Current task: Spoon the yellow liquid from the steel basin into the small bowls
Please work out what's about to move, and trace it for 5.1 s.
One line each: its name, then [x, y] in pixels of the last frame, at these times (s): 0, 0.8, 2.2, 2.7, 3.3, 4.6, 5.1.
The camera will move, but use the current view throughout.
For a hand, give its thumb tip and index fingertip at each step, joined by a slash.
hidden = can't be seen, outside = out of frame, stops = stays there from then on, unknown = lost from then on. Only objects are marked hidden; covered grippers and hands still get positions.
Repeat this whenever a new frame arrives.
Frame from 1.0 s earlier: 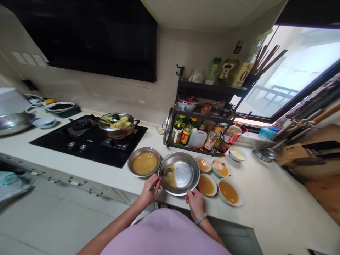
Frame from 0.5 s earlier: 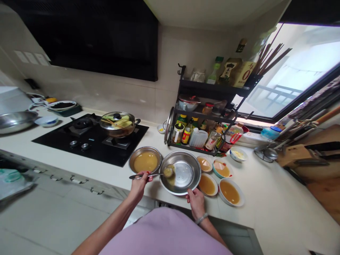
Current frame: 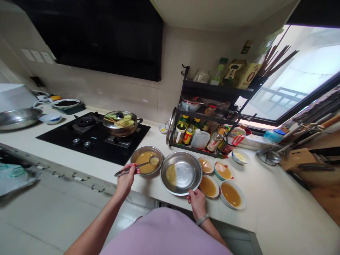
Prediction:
steel ladle with dark handle: [138, 167] [161, 179] [137, 169] [156, 178] [154, 178] [149, 170] [162, 178]
left hand: [136, 164]/[136, 165] [162, 182]/[165, 184] [139, 171]/[139, 170] [155, 180]/[158, 180] [153, 174]/[152, 176] [148, 176]/[152, 175] [162, 179]/[164, 182]

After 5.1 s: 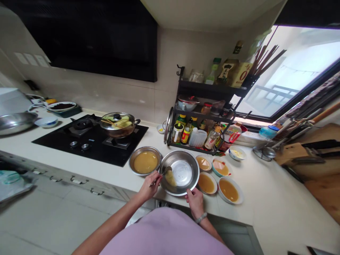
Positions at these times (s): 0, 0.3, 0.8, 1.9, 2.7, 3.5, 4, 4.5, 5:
steel ladle with dark handle: [160, 177] [153, 175] [144, 170] [161, 178] [144, 171] [145, 170] [162, 177] [158, 178] [136, 167]
left hand: [161, 178]/[163, 180] [153, 171]/[152, 173] [142, 166]/[141, 167] [161, 180]/[163, 183] [142, 167]/[141, 169] [146, 175]/[150, 174] [163, 178]/[165, 181] [156, 173]/[154, 175] [134, 163]/[135, 164]

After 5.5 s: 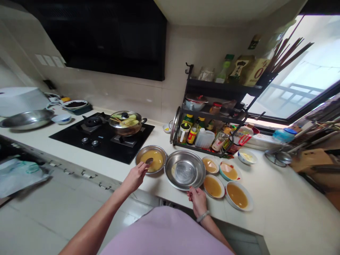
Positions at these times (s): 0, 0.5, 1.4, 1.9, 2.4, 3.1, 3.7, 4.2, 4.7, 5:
steel ladle with dark handle: [141, 169] [147, 166] [153, 167] [158, 165] [162, 165] [167, 165] [179, 172] [158, 167] [164, 167] [177, 171]
left hand: [147, 169]/[150, 168] [149, 168]/[151, 170] [157, 170]/[160, 162] [135, 160]/[134, 160] [137, 163]/[134, 163] [137, 163]/[134, 161] [137, 164]/[135, 160] stops
right hand: [190, 186]/[191, 191] [194, 185]/[195, 191] [155, 170]/[153, 168] [163, 165]/[165, 164] unknown

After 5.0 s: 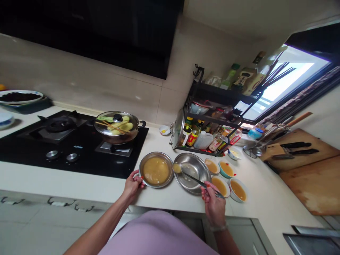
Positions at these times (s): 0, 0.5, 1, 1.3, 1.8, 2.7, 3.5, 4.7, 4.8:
steel ladle with dark handle: [197, 181] [195, 183] [173, 182] [178, 181] [202, 182] [171, 181] [204, 183] [182, 179] [185, 179]
right hand: [206, 185]/[205, 183] [199, 196]/[196, 189] [180, 185]/[178, 183] [186, 184]/[185, 182] [210, 185]/[209, 184] [178, 184]/[176, 182] [211, 188]/[210, 185] [191, 182]/[190, 181] [196, 182]/[194, 181]

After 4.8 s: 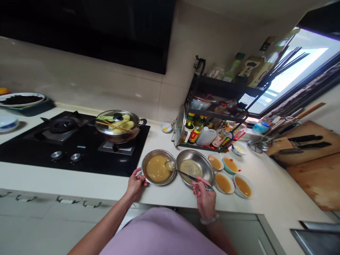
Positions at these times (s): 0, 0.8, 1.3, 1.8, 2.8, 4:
steel ladle with dark handle: [188, 176] [193, 176] [176, 176] [189, 176] [174, 178] [202, 178]
right hand: [199, 180]/[197, 178] [199, 187]/[195, 181] [184, 178]/[183, 176] [200, 179]/[199, 178] [180, 185]/[176, 181] [206, 191]/[203, 184]

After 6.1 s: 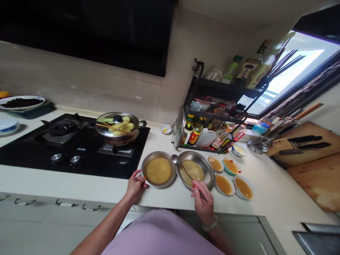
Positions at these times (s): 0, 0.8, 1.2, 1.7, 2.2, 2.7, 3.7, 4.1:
steel ladle with dark handle: [189, 176] [178, 177] [193, 175] [203, 178] [177, 177] [178, 178] [210, 182] [189, 176]
right hand: [195, 188]/[191, 182] [187, 179]/[186, 177] [202, 179]/[202, 178] [210, 188]/[207, 183] [182, 185]/[178, 180] [187, 180]/[186, 178] [212, 186]/[210, 181] [196, 187]/[192, 181]

